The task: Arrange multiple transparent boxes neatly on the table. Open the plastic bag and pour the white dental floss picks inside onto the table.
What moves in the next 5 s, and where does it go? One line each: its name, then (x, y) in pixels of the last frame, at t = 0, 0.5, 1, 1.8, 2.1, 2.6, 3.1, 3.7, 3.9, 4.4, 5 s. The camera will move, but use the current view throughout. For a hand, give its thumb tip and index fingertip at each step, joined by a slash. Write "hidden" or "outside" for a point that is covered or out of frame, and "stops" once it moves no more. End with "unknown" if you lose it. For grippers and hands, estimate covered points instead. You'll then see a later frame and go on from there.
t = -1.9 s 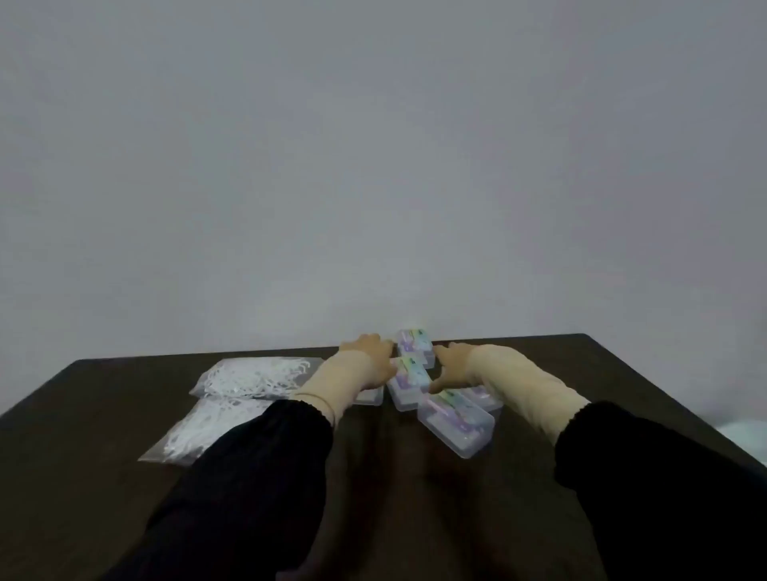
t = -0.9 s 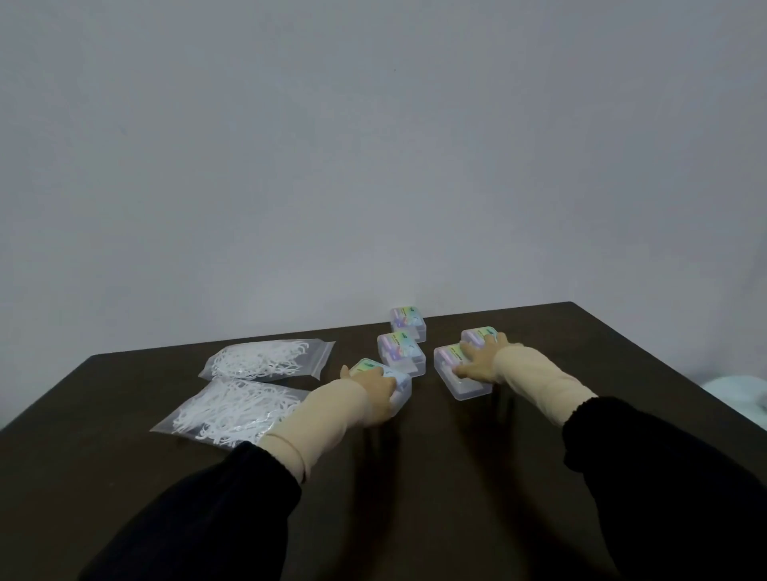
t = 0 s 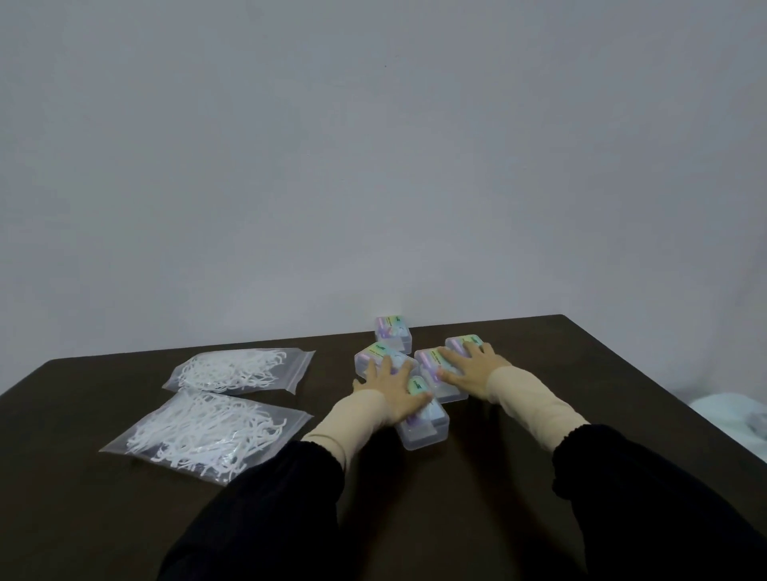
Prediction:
clear plastic box with pastel label: (418, 413) (378, 404) (364, 373) (374, 376) (441, 383) (546, 399) (535, 393) stops
clear plastic box with pastel label: (381, 361) (360, 353) (358, 332) (367, 334) (422, 338) (500, 346) (500, 343) (510, 348) stops
clear plastic box with pastel label: (393, 332) (393, 332) (393, 332) (400, 328) (457, 332) (541, 342) stops
clear plastic box with pastel label: (440, 374) (416, 363) (401, 365) (412, 368) (481, 377) (586, 396) (583, 387) stops
clear plastic box with pastel label: (465, 346) (441, 338) (454, 341) (440, 331) (504, 336) (611, 357) (597, 357) stops
zip bag of white floss picks: (206, 434) (206, 434) (206, 434) (206, 434) (206, 434) (206, 434) (206, 434) (210, 437) (210, 439) (236, 398) (243, 384)
left hand: (428, 391)/(411, 354) (385, 380)/(380, 353) (368, 346)/(368, 329) (380, 346)/(383, 332) (445, 353)/(441, 338) (545, 362)/(532, 342) (481, 353)/(476, 337) (241, 399)/(251, 384) (186, 412)/(155, 399) (157, 383)/(157, 387) (184, 366)/(180, 371)
right hand: (438, 373)/(442, 344) (409, 361)/(417, 325) (388, 354)/(398, 315) (395, 342)/(401, 321) (461, 349)/(461, 323) (567, 381)/(542, 335) (487, 352)/(479, 340) (263, 431)/(305, 407) (264, 423)/(263, 417) (269, 352)/(275, 354) (280, 363)/(289, 358)

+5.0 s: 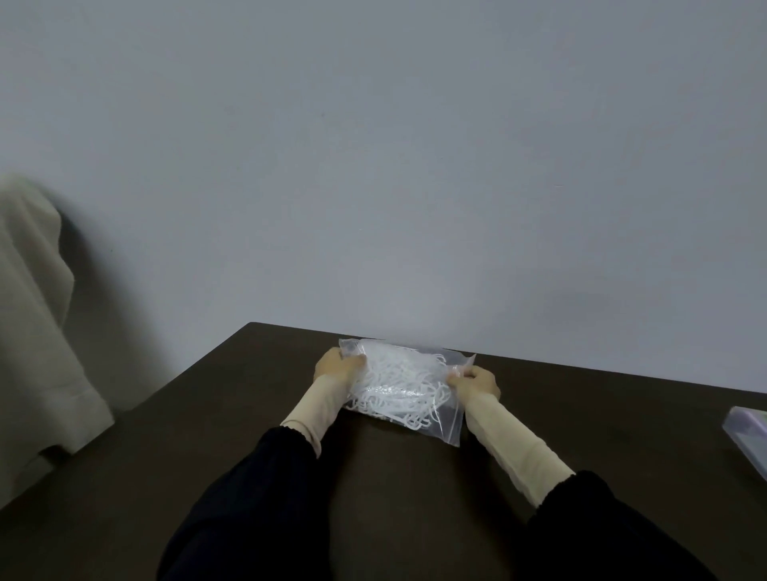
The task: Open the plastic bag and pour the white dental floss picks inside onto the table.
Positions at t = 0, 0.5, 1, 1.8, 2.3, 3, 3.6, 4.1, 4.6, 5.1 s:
zip bag of white floss picks: (401, 387) (301, 391) (294, 397) (530, 375) (503, 371) (504, 374) (501, 376) (513, 384) (514, 387) (511, 394)
left hand: (358, 357)/(351, 360) (233, 364)/(238, 359) (210, 359)/(216, 348) (518, 403)/(516, 377) (541, 419)/(516, 400) (518, 425)/(524, 414) (523, 425)/(519, 436) (523, 421)/(512, 453) (513, 421)/(504, 449) (478, 405)/(479, 434)
right hand: (447, 378)/(454, 374) (345, 381)/(353, 379) (347, 369)/(351, 375) (587, 388)/(589, 370) (532, 416)/(523, 372) (520, 422)/(529, 402) (521, 422)/(519, 419) (527, 420)/(537, 442) (533, 423)/(545, 446) (552, 419)/(556, 442)

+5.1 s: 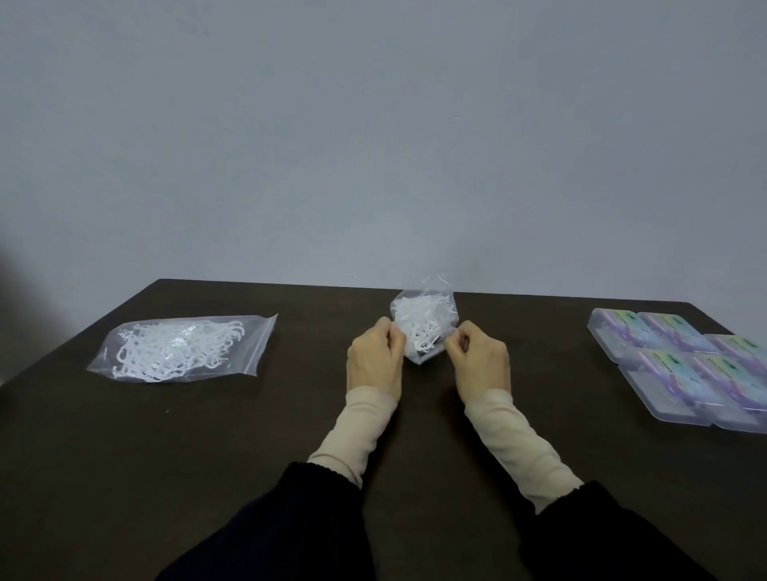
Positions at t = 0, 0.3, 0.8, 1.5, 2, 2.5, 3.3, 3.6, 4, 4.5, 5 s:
zip bag of white floss picks: (424, 320) (426, 317) (427, 337) (405, 322) (391, 317) (396, 319) (392, 320) (370, 313) stops
bunch of white floss picks: hidden hidden hidden hidden hidden hidden (443, 337) (471, 326) (470, 352) (467, 359) (448, 363)
left hand: (388, 326)/(386, 348) (421, 328)/(412, 351) (416, 331)/(371, 288) (414, 358)/(348, 278) (406, 334)/(346, 266) (392, 337)/(367, 281) (389, 334)/(362, 284) (368, 330)/(338, 282) stops
right hand: (452, 332)/(456, 350) (477, 326)/(462, 327) (468, 333)/(458, 328) (436, 342)/(441, 302) (421, 340)/(420, 299) (424, 338)/(428, 318) (448, 326)/(454, 318) (479, 321)/(488, 316) (475, 347)/(490, 334) (462, 406)/(471, 336) (461, 371)/(451, 324)

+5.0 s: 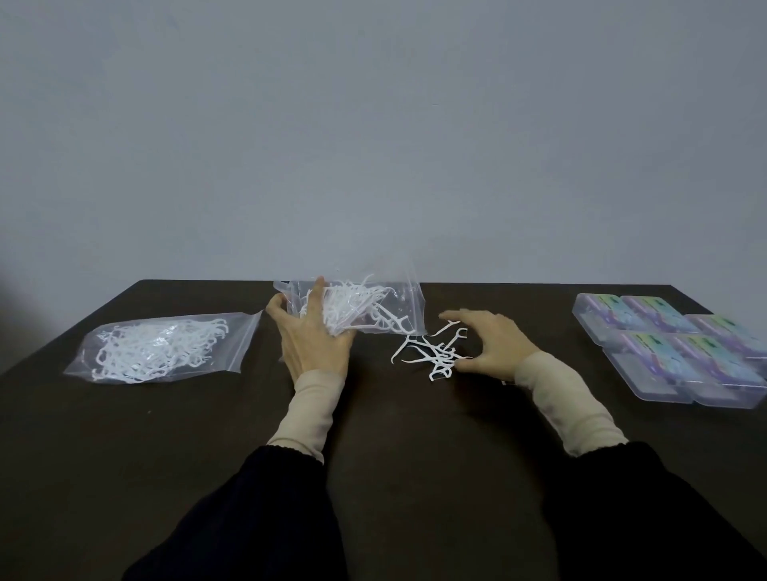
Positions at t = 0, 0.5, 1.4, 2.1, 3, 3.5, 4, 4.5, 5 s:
zip bag of white floss picks: (356, 305) (358, 306) (378, 308) (392, 310) (378, 303) (343, 301) (340, 298) (343, 300) (372, 301)
bunch of white floss picks: hidden hidden hidden (412, 313) (420, 310) (451, 326) (436, 355) (429, 355) (441, 365)
left hand: (356, 319)/(320, 280) (356, 319)/(321, 278) (373, 326)/(348, 276) (384, 332)/(373, 275) (366, 324)/(346, 273) (337, 321)/(306, 277) (337, 318)/(304, 277) (339, 317)/(308, 276) (363, 323)/(339, 273)
right hand: (448, 361)/(437, 314) (460, 361)/(453, 346) (418, 324)/(419, 300) (410, 322)/(413, 302) (435, 311)/(436, 300) (460, 326)/(461, 314) (453, 342)/(450, 326) (430, 361)/(432, 347) (423, 317)/(415, 300)

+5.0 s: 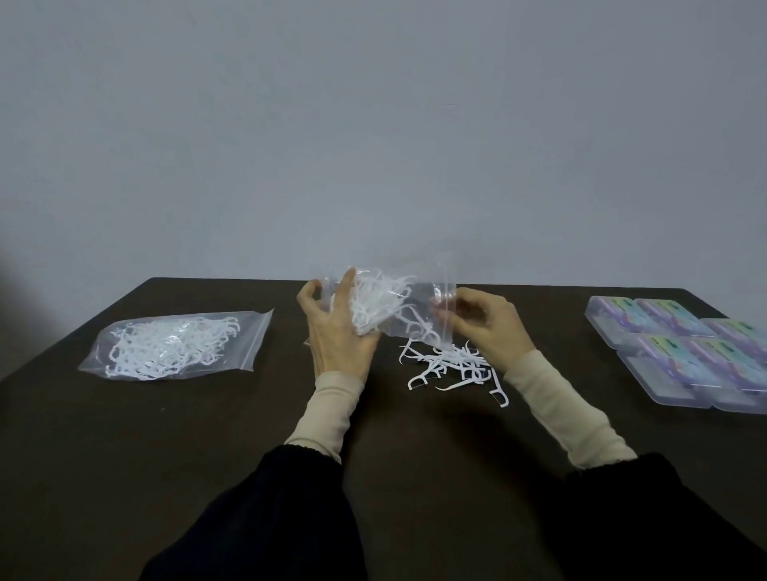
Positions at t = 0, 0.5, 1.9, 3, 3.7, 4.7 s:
zip bag of white floss picks: (385, 301) (405, 305) (408, 310) (397, 306) (387, 300) (350, 290)
bunch of white floss picks: hidden hidden (434, 313) (438, 306) (441, 298) (472, 319)
left hand: (376, 323)/(352, 273) (365, 332)/(356, 264) (404, 333)/(363, 265) (382, 325)/(350, 265) (377, 324)/(338, 265) (347, 315)/(296, 272)
right hand: (436, 318)/(429, 301) (433, 331)/(437, 271) (440, 320)/(444, 296) (450, 313)/(452, 297) (460, 294)/(460, 286) (489, 318)/(483, 307)

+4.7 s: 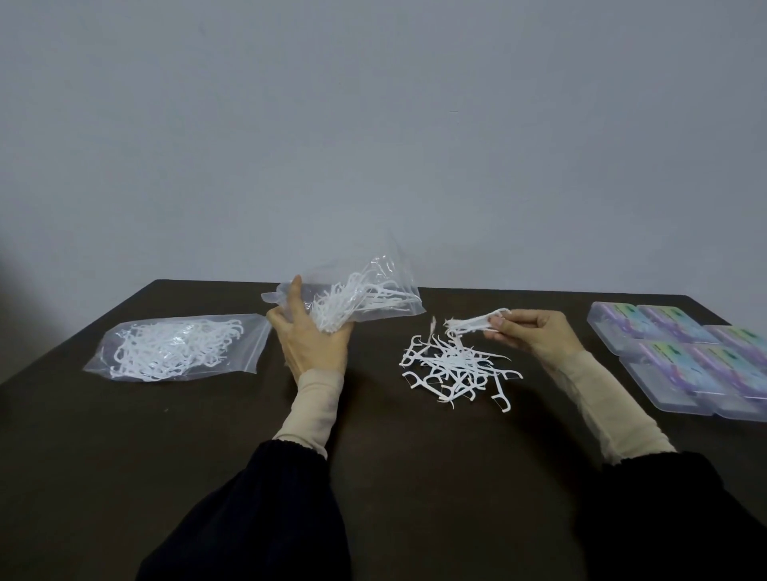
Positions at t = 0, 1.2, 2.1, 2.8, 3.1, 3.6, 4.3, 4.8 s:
zip bag of white floss picks: (354, 294) (387, 303) (407, 316) (369, 302) (358, 299) (355, 296) (383, 301) (411, 313)
bunch of white floss picks: hidden hidden (426, 329) (445, 318) (458, 323) (450, 351) (446, 358) hidden
left hand: (350, 319)/(300, 275) (381, 325)/(337, 268) (400, 333)/(367, 266) (365, 321)/(321, 269) (355, 320)/(307, 273) (352, 318)/(301, 275) (376, 322)/(333, 266) (407, 332)/(369, 262)
right hand: (492, 323)/(486, 312) (434, 317)/(433, 296) (433, 346)/(423, 326) (468, 323)/(472, 331) (479, 330)/(484, 338) (461, 357)/(465, 339) (448, 307)/(439, 298) (426, 338)/(437, 328)

